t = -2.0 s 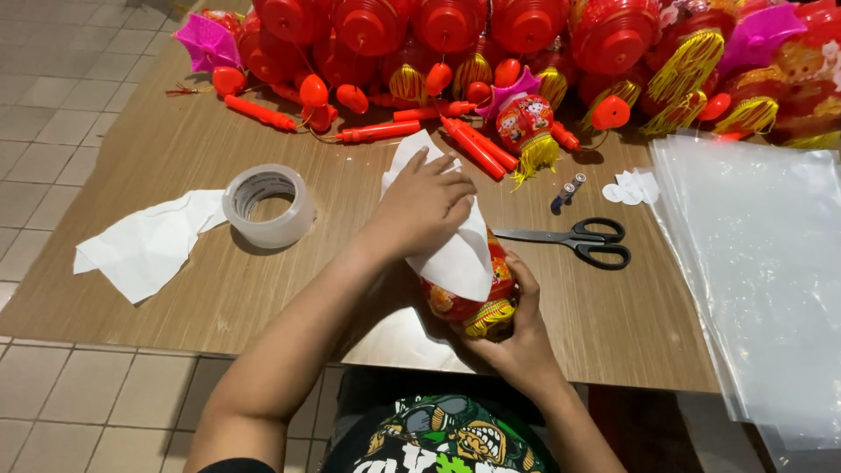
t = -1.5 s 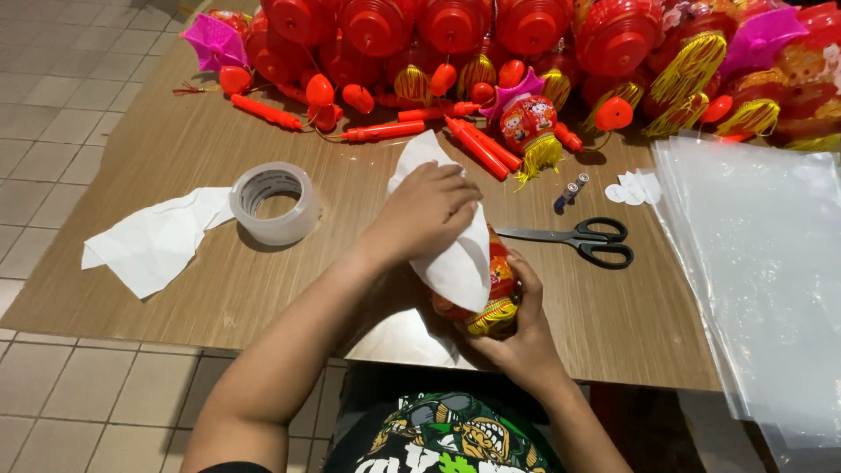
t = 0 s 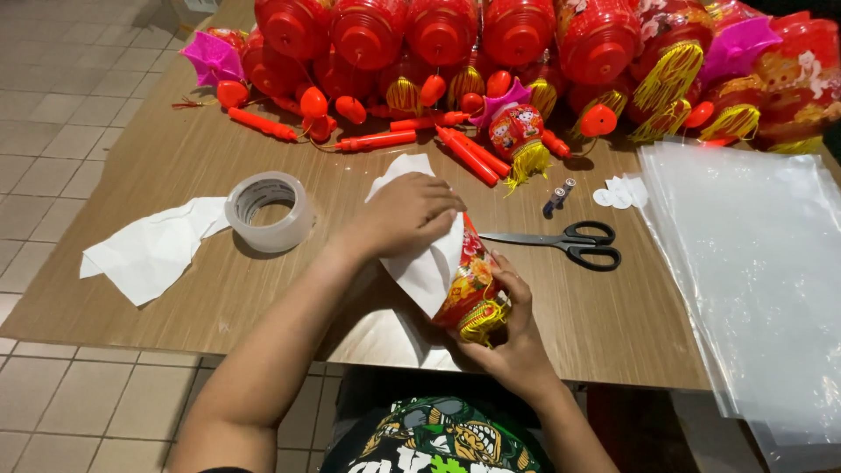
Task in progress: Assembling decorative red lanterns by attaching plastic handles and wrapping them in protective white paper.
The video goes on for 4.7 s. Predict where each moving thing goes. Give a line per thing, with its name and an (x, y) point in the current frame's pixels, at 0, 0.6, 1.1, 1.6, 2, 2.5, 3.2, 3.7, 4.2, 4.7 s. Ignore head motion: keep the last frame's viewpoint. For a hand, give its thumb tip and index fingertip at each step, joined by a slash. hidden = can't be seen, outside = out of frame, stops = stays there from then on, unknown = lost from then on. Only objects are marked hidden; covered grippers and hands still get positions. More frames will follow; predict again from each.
white paper sheet: (420, 236) (448, 272) (410, 241) (445, 264) (425, 234) (447, 276) (441, 258) (433, 245) (457, 284) (443, 273)
left hand: (455, 213)/(462, 210) (495, 254)/(487, 255) (438, 205)/(439, 206) (487, 246)/(481, 243) (453, 194)/(443, 211) (501, 268)/(504, 257) (481, 271)/(493, 240) (464, 217)/(463, 220) (509, 278)/(506, 261) (489, 272)/(491, 248)
right hand: (454, 340)/(490, 272) (456, 344)/(503, 273) (455, 334)/(507, 260) (456, 338)/(499, 275) (451, 340)/(505, 263) (458, 339)/(509, 271) (462, 333)/(510, 267) (456, 336)/(501, 268) (462, 334)/(510, 274) (463, 341)/(499, 275)

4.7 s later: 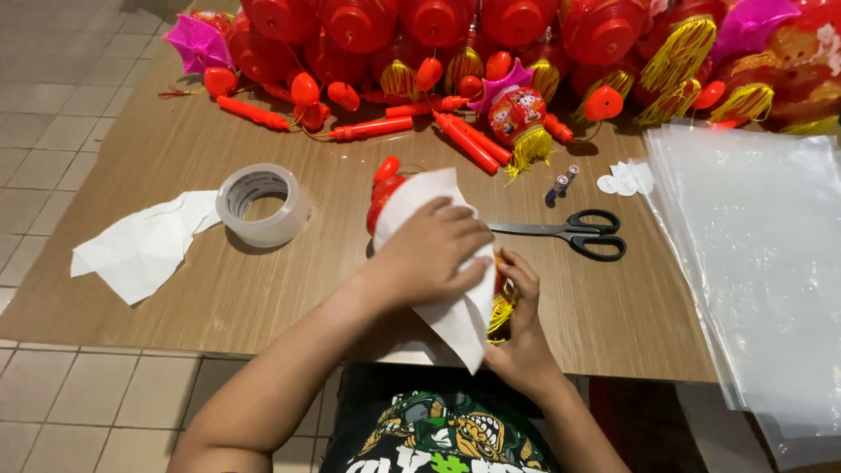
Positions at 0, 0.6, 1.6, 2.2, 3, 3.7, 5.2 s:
red cylindrical lantern with yellow tassel and handle: (440, 252) (463, 255) (454, 265) (454, 246) (463, 250) (467, 264) (464, 249)
white paper sheet: (443, 263) (421, 234) (451, 274) (444, 239) (425, 218) (436, 223) (424, 230)
left hand: (491, 263)/(493, 237) (451, 210)/(457, 196) (480, 226)/(505, 213) (503, 283)/(499, 223) (422, 198)/(444, 170) (442, 207)/(460, 168) (422, 192)/(405, 152)
right hand: (464, 333)/(501, 266) (466, 332)/(535, 257) (438, 325)/(495, 234) (458, 277)/(511, 216) (437, 325)/(522, 272) (476, 323)/(511, 234) (466, 332)/(521, 228)

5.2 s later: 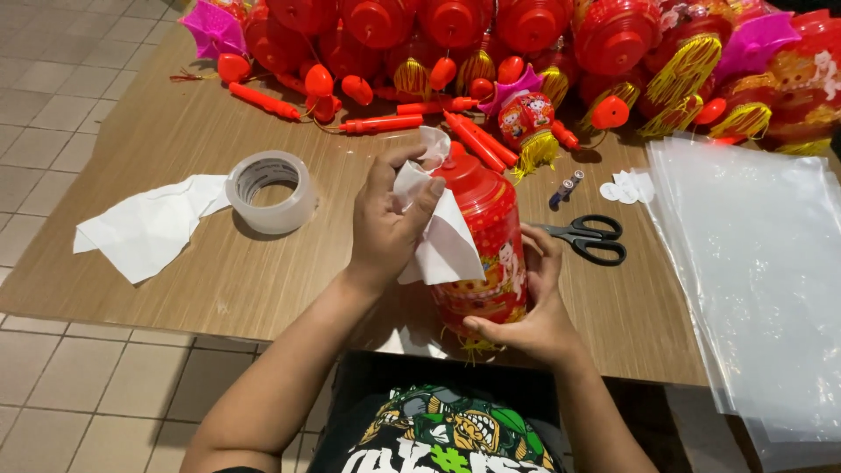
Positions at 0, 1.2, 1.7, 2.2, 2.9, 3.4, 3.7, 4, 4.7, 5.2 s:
red cylindrical lantern with yellow tassel and handle: (476, 243) (479, 245) (498, 220) (463, 240) (423, 194) (397, 178) stops
white paper sheet: (436, 223) (454, 252) (455, 292) (448, 262) (398, 252) (343, 217) (414, 276) (482, 279) (480, 263) (480, 263)
small blue battery: (573, 184) (573, 184) (573, 184) (573, 184) (573, 184) (573, 184) (573, 184) (576, 177) (611, 145) (613, 145)
left hand: (437, 186)/(421, 147) (443, 214)/(444, 170) (463, 301)/(447, 231) (451, 274)/(479, 238) (412, 245)/(405, 200) (310, 207)/(324, 184) (414, 259)/(424, 231) (526, 270)/(522, 253) (517, 277)/(512, 269) (516, 278)/(511, 269)
right hand: (470, 327)/(528, 228) (471, 323)/(537, 232) (524, 256)/(529, 225) (492, 257)/(483, 243) (439, 204)/(457, 188) (511, 200)/(520, 171) (574, 164)/(582, 145) (561, 189)/(565, 183) (598, 152)/(610, 141) (599, 157)/(615, 136)

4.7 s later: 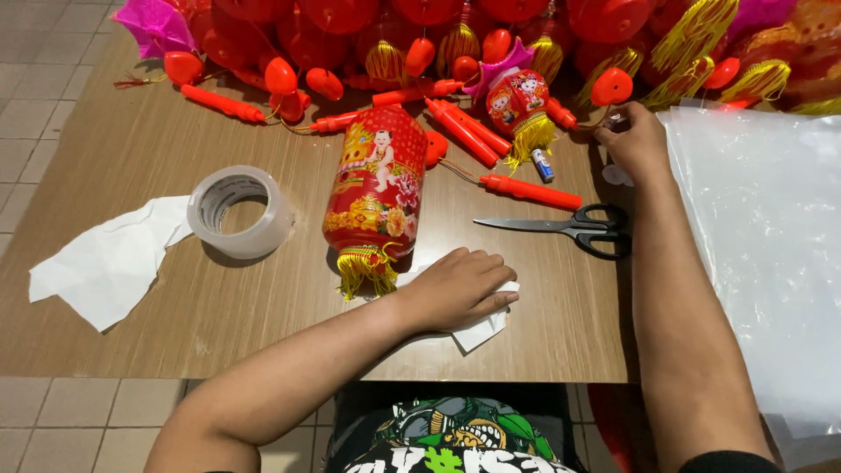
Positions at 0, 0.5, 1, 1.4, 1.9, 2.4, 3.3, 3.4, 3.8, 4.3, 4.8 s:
red cylindrical lantern with yellow tassel and handle: (377, 187) (377, 187) (377, 187) (377, 187) (377, 187) (377, 187) (421, 221) (431, 212) (409, 190) (394, 193) (392, 190)
small blue battery: (541, 164) (541, 164) (540, 159) (639, 122) (621, 133) (634, 129) (622, 138) stops
left hand: (517, 295)/(511, 281) (515, 296)/(510, 280) (513, 300)/(509, 288) (512, 300)/(508, 287) (514, 294)/(510, 280) (517, 287)/(524, 233) (434, 229)/(386, 171) (448, 229)/(398, 167) (418, 196)/(374, 172) (388, 181)/(363, 174) (341, 165)/(339, 158)
right hand: (597, 132)/(610, 118) (598, 137)/(615, 113) (528, 161)/(545, 139) (645, 109)/(675, 86) (622, 131)/(643, 105) (620, 116)/(636, 96) (471, 189)/(482, 187) (486, 170)/(490, 172) (418, 173)/(416, 175) (454, 197)/(460, 167) (490, 308)/(475, 284)

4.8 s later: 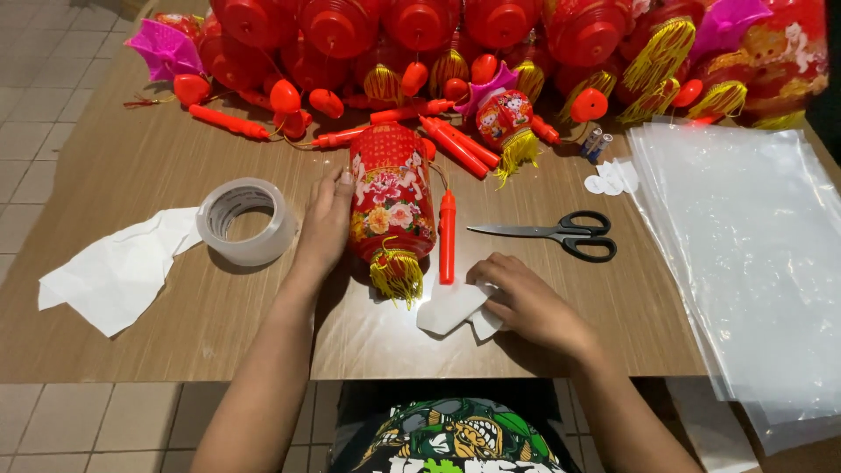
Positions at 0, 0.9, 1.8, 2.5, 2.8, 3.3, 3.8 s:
white paper sheet: (457, 302) (239, 259) (169, 182) stops
black-handled scissors: (559, 233) (559, 233) (557, 232) (593, 240) (590, 210) (590, 202) (590, 202)
left hand: (345, 172)/(341, 168) (224, 250)/(227, 228) (169, 204)/(114, 143) (331, 240)/(327, 186) (407, 268)/(409, 214) (386, 265)/(371, 214) (274, 259)/(265, 234)
right hand: (484, 305)/(469, 283) (449, 330)/(446, 288) (569, 258)/(571, 223) (587, 272)/(604, 247) (574, 230)/(596, 216) (656, 214)/(681, 201) (708, 235)/(711, 221)

